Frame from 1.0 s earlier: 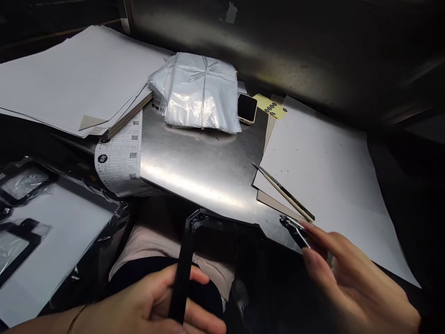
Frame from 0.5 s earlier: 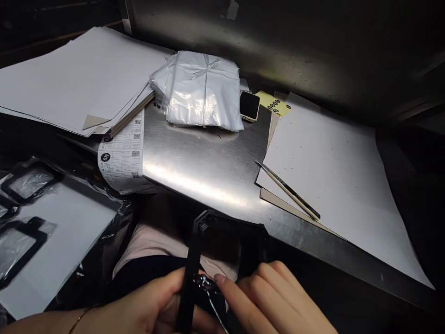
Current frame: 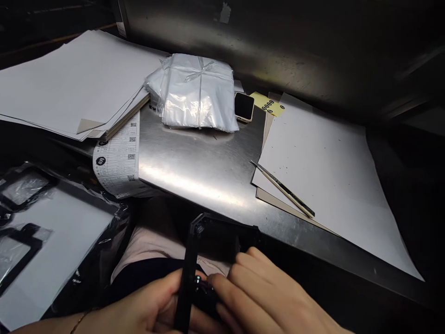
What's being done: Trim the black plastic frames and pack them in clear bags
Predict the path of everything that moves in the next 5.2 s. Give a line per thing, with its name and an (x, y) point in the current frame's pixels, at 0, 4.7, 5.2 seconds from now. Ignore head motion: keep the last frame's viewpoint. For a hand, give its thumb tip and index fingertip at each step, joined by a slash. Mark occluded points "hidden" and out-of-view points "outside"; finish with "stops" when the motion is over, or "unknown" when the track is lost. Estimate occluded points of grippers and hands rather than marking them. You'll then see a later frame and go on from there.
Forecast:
black plastic frame: (219, 276) (193, 260) (191, 261)
metal nail clipper: (203, 291) (284, 201) (283, 202)
cream-handled craft knife: (284, 190) (284, 190) (295, 168)
left hand: outside/(219, 289) (160, 262)/(178, 234) unknown
right hand: (233, 281)/(217, 276) (284, 205)/(287, 197) (276, 165)/(279, 165)

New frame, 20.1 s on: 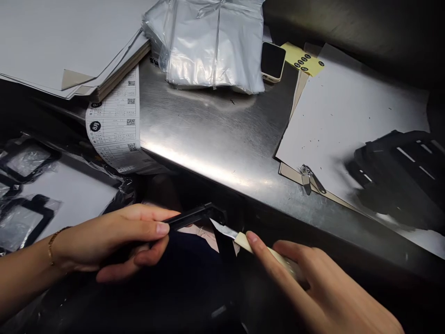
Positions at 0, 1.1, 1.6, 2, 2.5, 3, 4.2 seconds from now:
black plastic frame: (177, 264) (182, 261) (181, 260) (180, 260) (168, 250) (173, 261) (174, 261)

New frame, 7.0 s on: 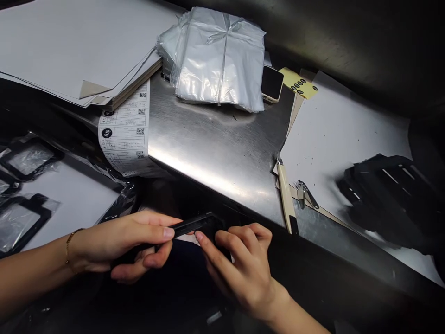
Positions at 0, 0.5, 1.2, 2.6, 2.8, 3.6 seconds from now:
black plastic frame: (181, 267) (180, 268) (180, 271) (134, 224) hidden hidden
clear plastic bag: hidden hidden hidden hidden (221, 43) (244, 103)
right hand: (211, 243)/(203, 231) (216, 239)/(214, 231) (219, 230)/(213, 226) (198, 196)/(193, 201) (220, 86)/(220, 81) (229, 111)/(225, 115)

